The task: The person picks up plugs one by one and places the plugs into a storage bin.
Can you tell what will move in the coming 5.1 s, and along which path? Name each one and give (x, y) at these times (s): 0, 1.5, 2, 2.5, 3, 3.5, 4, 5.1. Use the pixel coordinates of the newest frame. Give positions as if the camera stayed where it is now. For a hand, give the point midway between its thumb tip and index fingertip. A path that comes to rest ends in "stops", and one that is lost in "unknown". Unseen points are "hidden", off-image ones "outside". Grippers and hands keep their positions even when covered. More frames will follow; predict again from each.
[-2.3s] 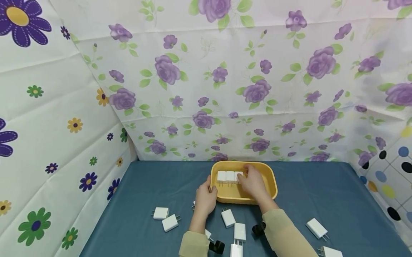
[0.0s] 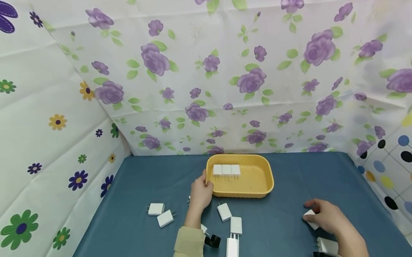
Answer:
white plug: (311, 218) (311, 217) (310, 211) (303, 201) (301, 196) (282, 187) (254, 175) (248, 170)
right hand: (298, 211) (301, 211) (298, 204) (292, 191) (294, 184) (274, 178) (249, 168) (244, 168)

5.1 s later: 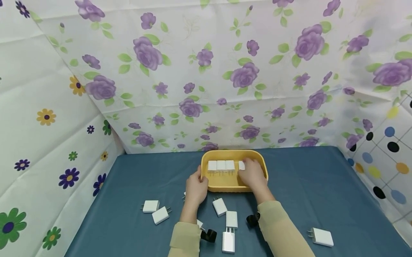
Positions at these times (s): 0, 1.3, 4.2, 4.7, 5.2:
white plug: (323, 237) (323, 237) hidden hidden (308, 219)

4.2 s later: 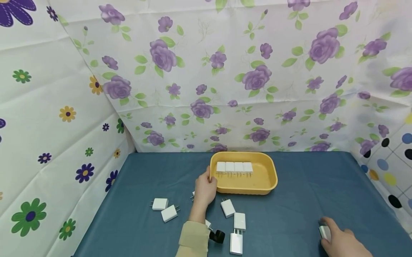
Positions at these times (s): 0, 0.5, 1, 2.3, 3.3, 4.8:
white plug: hidden hidden (318, 225) (255, 166) stops

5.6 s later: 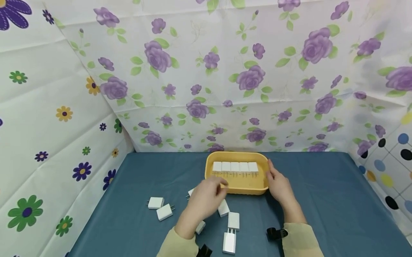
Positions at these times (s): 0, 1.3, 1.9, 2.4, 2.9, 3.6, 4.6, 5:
white plug: (229, 243) hidden hidden (237, 250) (240, 250) (222, 177) stops
left hand: (225, 185) (241, 254) (239, 251) (240, 249) (239, 251) (223, 174) (222, 172) (221, 177)

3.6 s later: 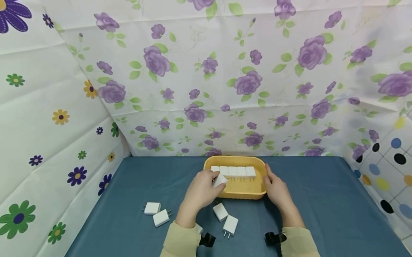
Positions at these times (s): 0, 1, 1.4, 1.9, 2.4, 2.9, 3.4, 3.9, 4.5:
left hand: (221, 178) (220, 176) (218, 181) (217, 180) (216, 179) (215, 176) (215, 176) (218, 173) (237, 204)

